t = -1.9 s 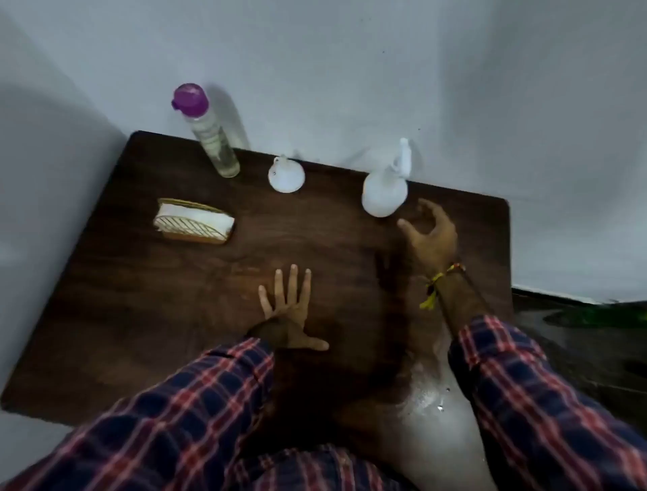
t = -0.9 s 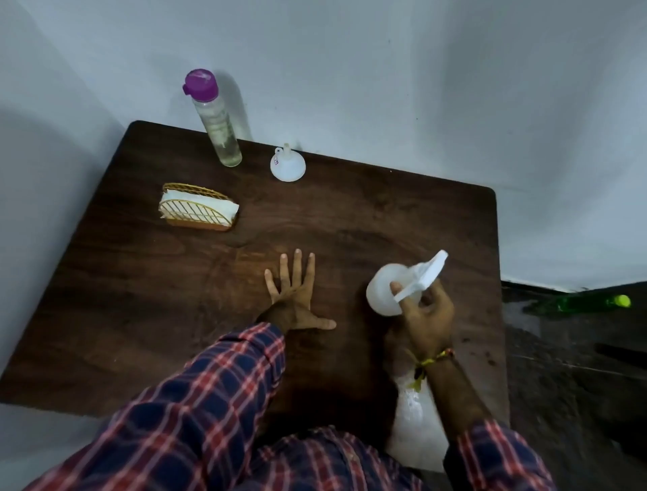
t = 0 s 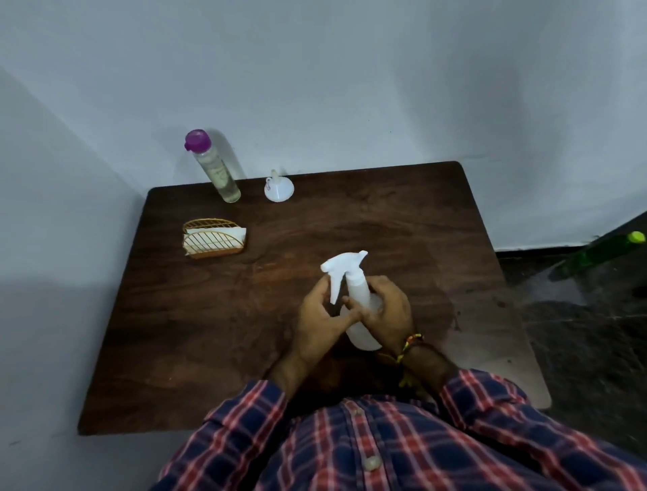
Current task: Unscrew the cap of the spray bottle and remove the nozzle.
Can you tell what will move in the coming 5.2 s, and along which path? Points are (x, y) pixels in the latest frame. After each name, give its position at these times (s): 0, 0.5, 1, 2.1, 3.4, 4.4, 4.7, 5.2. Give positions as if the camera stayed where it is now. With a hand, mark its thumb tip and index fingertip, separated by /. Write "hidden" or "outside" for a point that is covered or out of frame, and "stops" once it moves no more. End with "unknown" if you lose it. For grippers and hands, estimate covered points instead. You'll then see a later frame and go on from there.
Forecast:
translucent white spray bottle body: (362, 320) (359, 309) (355, 305) (355, 311) (359, 319) (363, 316) stops
white trigger nozzle with tube: (345, 265) (327, 261) (310, 256) (317, 268) (279, 245) (258, 219) (254, 214) (191, 232)
left hand: (368, 308)/(351, 275) (343, 275)/(343, 264) (335, 267)/(326, 257) (341, 282)/(324, 264) (312, 250)/(300, 241) (303, 224)/(280, 205) (296, 221)/(273, 197) (238, 225)/(218, 221)
right hand: (345, 299)/(357, 285) (348, 317)/(353, 285) (342, 325)/(355, 281) (341, 339)/(353, 285) (349, 347)/(358, 292) (356, 343)/(361, 290) (359, 341)/(366, 288) (354, 343)/(362, 291)

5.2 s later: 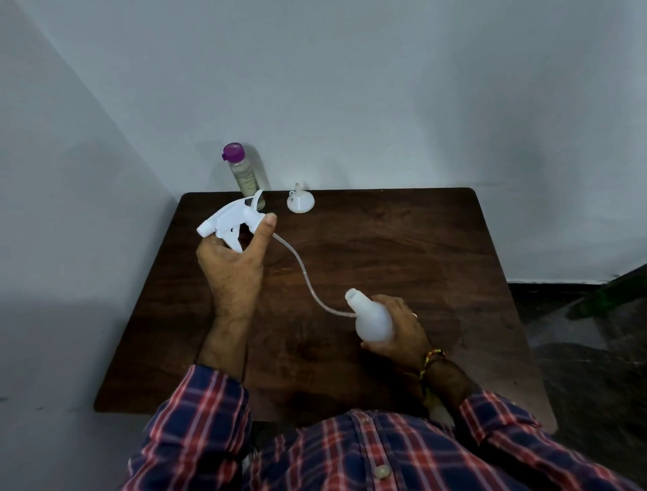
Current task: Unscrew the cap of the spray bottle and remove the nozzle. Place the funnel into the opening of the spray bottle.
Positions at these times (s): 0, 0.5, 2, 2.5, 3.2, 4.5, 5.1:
translucent white spray bottle body: (372, 319) (356, 323) (379, 313) (381, 315) stops
white trigger nozzle with tube: (231, 218) (200, 320) (254, 301) stops
white plastic funnel: (300, 200) (300, 200) (300, 200) (300, 200) (300, 200) (294, 196) (321, 200)
left hand: (270, 216)/(254, 212) (214, 306)/(211, 311) (251, 305)/(247, 311) (246, 306)/(226, 307) (314, 332)/(304, 304) (323, 343)/(314, 277) (321, 345)/(314, 275)
right hand: (362, 345)/(373, 297) (343, 353)/(356, 304) (359, 333)/(389, 299) (362, 339)/(396, 296) (406, 317)/(403, 311) (288, 197)/(298, 192) (325, 193)/(325, 195)

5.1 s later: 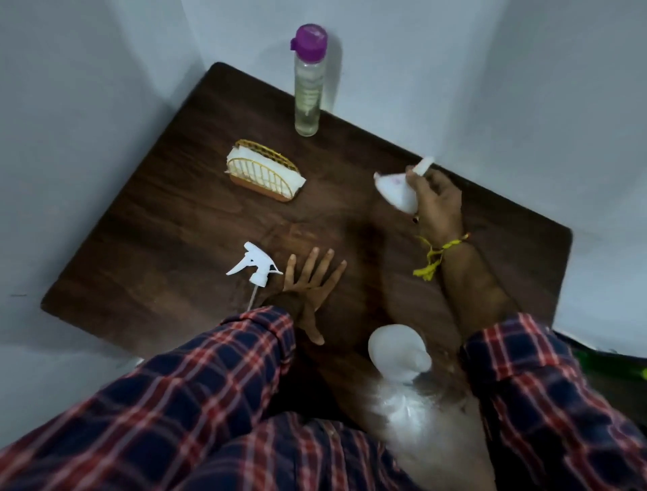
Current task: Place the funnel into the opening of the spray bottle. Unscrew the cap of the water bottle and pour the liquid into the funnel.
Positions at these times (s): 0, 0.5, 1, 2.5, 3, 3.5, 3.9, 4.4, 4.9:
white plastic funnel: (401, 188) (478, 329) (490, 422) (423, 364) (432, 365) (443, 370) stops
left hand: (316, 345)/(341, 260) (323, 344)/(336, 271) (336, 357)/(349, 294) (307, 357)/(345, 307) (311, 355)/(340, 306) (303, 339)/(318, 304) (293, 310)/(297, 283) (281, 242)/(262, 221) (260, 235)/(242, 207)
right hand: (408, 176)/(406, 175) (500, 323)/(469, 308) (483, 402)/(486, 392) (386, 375)/(413, 315) (380, 374)/(415, 316) (389, 350)/(415, 313) (378, 324)/(387, 300) (324, 246)/(337, 222) (294, 140)/(325, 130)

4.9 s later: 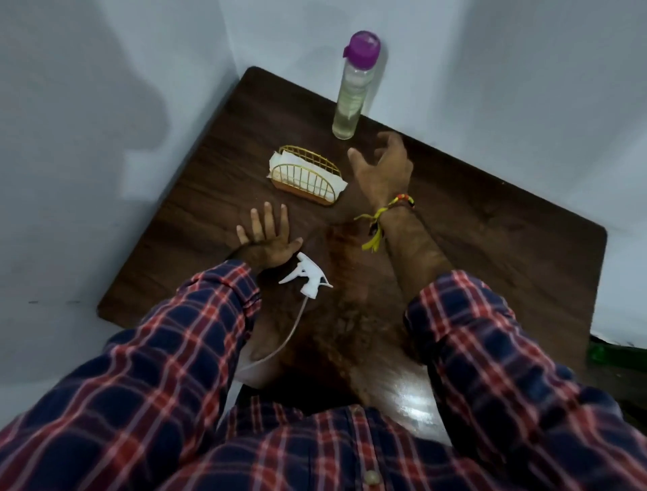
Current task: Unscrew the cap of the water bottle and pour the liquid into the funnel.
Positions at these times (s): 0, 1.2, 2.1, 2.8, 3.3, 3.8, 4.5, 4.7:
clear water bottle: (351, 99) (406, 180) outside outside outside outside outside outside
purple bottle cap: (363, 50) (461, 94) outside outside outside hidden hidden hidden
left hand: (303, 239)/(283, 211) (299, 222)/(281, 207) outside unknown
right hand: (350, 147)/(378, 136) (383, 173)/(420, 167) outside outside outside outside outside outside

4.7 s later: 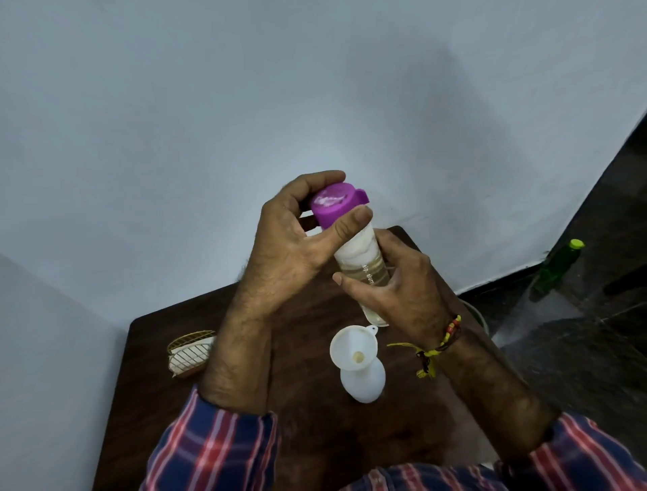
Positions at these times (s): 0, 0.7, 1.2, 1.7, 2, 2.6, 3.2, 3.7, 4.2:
clear water bottle: (362, 265) (373, 261) (369, 260) (378, 265) (378, 277) (396, 309) (405, 307) (399, 326) (397, 340)
purple bottle cap: (337, 203) (349, 195) (311, 179) (288, 268) (286, 318) (311, 386) (308, 394) stops
left hand: (367, 210)/(342, 181) (384, 185)/(354, 168) (321, 173)/(311, 161) (293, 267)/(281, 253) (303, 322)/(282, 306) (328, 400)/(309, 379) (344, 394)/(297, 342) (382, 368)/(342, 330) (382, 368)/(341, 326)
right hand: (335, 273)/(355, 235) (343, 266)/(366, 233) (344, 275)/(365, 242) (354, 281)/(374, 255) (355, 293)/(376, 273) (375, 322)/(392, 299) (384, 320)/(402, 294) (388, 349)/(399, 314) (400, 362)/(404, 324)

